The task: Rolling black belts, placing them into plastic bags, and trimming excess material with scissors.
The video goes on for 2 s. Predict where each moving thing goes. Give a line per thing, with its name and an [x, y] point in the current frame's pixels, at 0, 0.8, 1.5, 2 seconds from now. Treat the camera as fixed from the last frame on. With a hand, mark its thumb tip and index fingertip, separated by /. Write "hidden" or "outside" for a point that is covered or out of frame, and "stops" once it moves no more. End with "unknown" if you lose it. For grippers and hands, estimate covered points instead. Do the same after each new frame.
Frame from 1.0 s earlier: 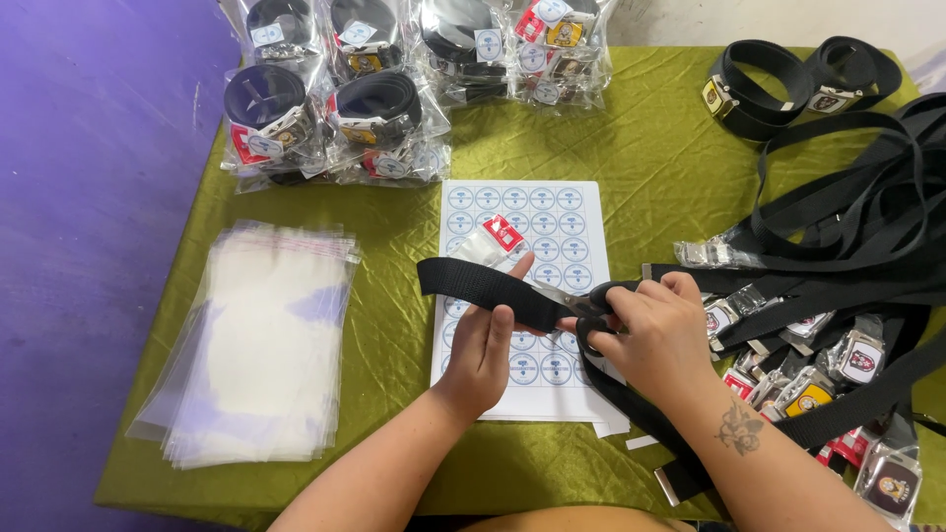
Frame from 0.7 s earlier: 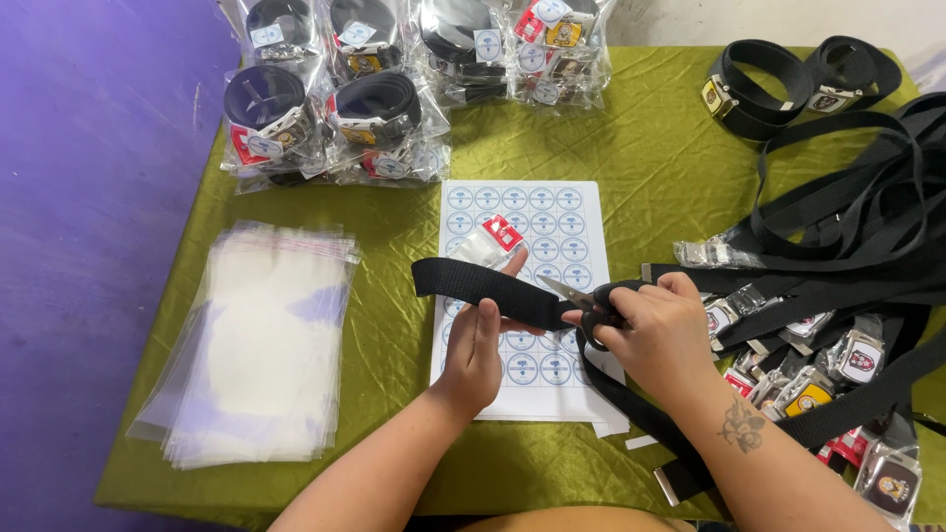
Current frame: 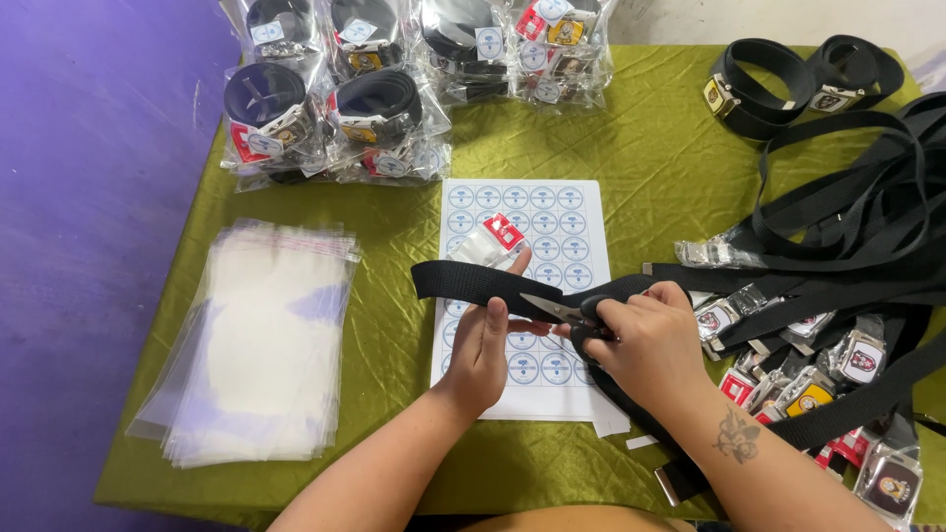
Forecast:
right hand: [586, 329]/[603, 327] [573, 335]/[603, 315] [592, 327]/[609, 314] [561, 342]/[600, 327]

